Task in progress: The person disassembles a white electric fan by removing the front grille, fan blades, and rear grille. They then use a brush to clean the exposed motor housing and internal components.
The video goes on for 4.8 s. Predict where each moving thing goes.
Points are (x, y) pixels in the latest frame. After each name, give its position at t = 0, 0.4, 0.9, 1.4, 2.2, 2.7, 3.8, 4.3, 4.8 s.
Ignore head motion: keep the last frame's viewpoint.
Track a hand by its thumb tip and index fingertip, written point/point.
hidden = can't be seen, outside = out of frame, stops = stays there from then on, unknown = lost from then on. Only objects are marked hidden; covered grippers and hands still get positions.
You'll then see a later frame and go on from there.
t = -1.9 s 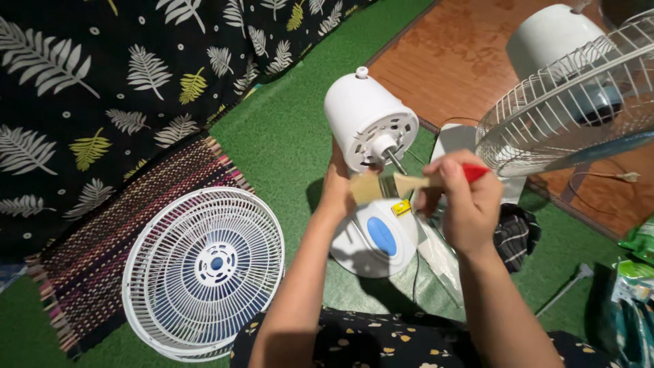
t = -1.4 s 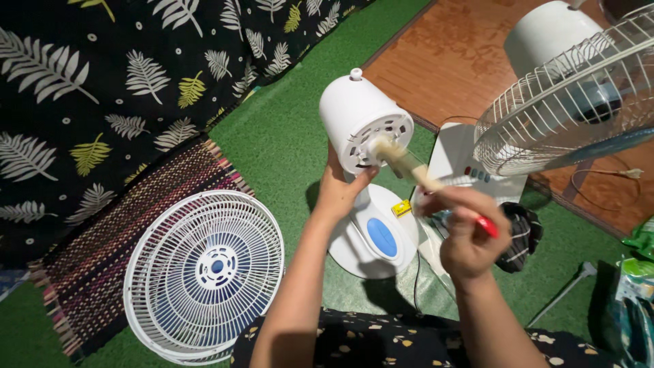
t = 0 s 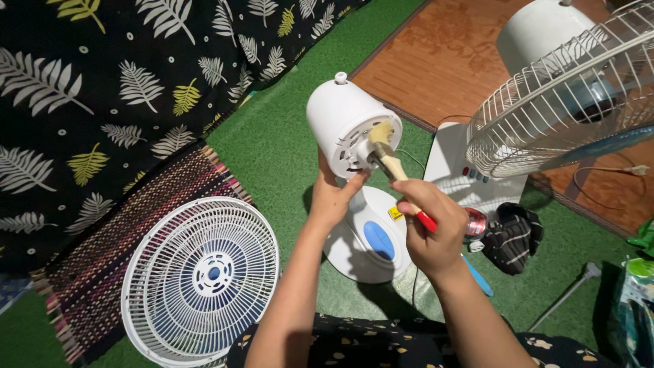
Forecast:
wooden paintbrush with red handle tip: (400, 176) (434, 168) (435, 193) (458, 209) (462, 244) (406, 273) (431, 280) (490, 270) (496, 278)
white fan body without grilles or blades: (360, 174) (358, 171) (358, 173) (346, 183) (358, 180) (376, 182) (377, 188) (365, 214) (370, 206)
left hand: (364, 175)/(332, 137) (363, 176)/(335, 140) (359, 184)/(318, 138) (353, 192)/(329, 171) (373, 199)/(368, 185) (383, 200)/(376, 182) (393, 209)/(386, 195) (369, 248)/(332, 129) (379, 220)/(346, 113)
right hand: (401, 199)/(400, 186) (455, 194)/(443, 183) (460, 182)/(444, 188) (501, 206)/(478, 205) (517, 286)/(491, 251) (420, 311)/(413, 285) (478, 319)/(458, 285) (575, 313)/(527, 283) (581, 320)/(530, 288)

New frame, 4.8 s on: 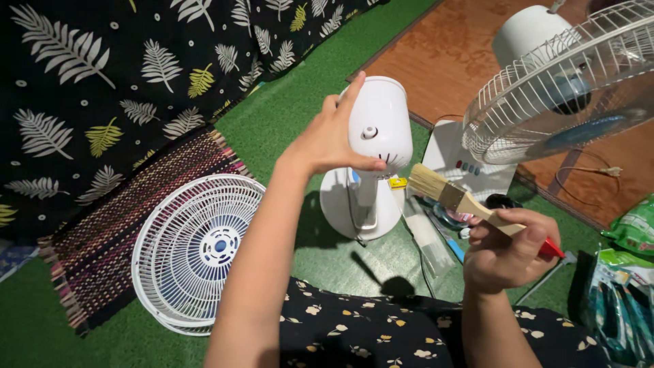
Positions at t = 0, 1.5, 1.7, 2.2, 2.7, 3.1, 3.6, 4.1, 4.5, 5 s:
wooden paintbrush with red handle tip: (477, 210) (392, 205) (397, 203) (425, 191) (421, 184) (393, 199) (425, 205) (402, 221) (390, 214) (404, 217)
white fan body without grilles or blades: (373, 156) (370, 152) (370, 156) (360, 160) (356, 160) (353, 156) (360, 156) (371, 157) stops
left hand: (380, 168)/(357, 73) (359, 175)/(361, 162) (358, 177)/(360, 163) (352, 181)/(354, 173) (345, 179)/(347, 169) (346, 180)/(348, 174) (331, 164)/(334, 149) (349, 168)/(347, 140) (354, 166)/(351, 139) (360, 164)/(353, 139)
right hand: (542, 233)/(505, 219) (398, 215)/(398, 210) (401, 218)/(400, 209) (460, 192)/(438, 189) (444, 190)/(430, 183) (422, 189)/(405, 193) (456, 244)/(438, 221) (407, 236)/(401, 228) (390, 247)/(390, 233) (411, 261)/(410, 242)

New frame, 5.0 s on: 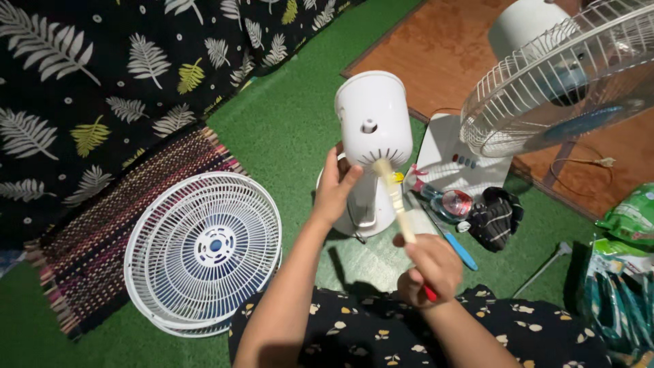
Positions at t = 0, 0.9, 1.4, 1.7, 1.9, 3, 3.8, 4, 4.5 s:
wooden paintbrush with red handle tip: (403, 220) (399, 192) (391, 209) (387, 211) (394, 216) (397, 201) (424, 193) (427, 197) (383, 191)
white fan body without grilles or blades: (370, 152) (374, 149) (374, 150) (377, 149) (377, 153) (376, 150) (374, 148) (372, 145) (375, 132)
left hand: (355, 165)/(347, 139) (383, 165)/(354, 134) (386, 178)/(355, 134) (386, 176)/(354, 134) (387, 175)/(354, 133) (377, 180)/(354, 136) (362, 176)/(344, 137) (359, 170)/(343, 135) (339, 151)/(356, 127)
right hand: (411, 265)/(410, 245) (405, 224)/(405, 214) (387, 243)/(387, 227) (373, 255)/(374, 237) (379, 258)/(377, 240) (410, 227)/(410, 224) (423, 237)/(424, 220) (421, 231)/(425, 215) (405, 211)/(397, 199)

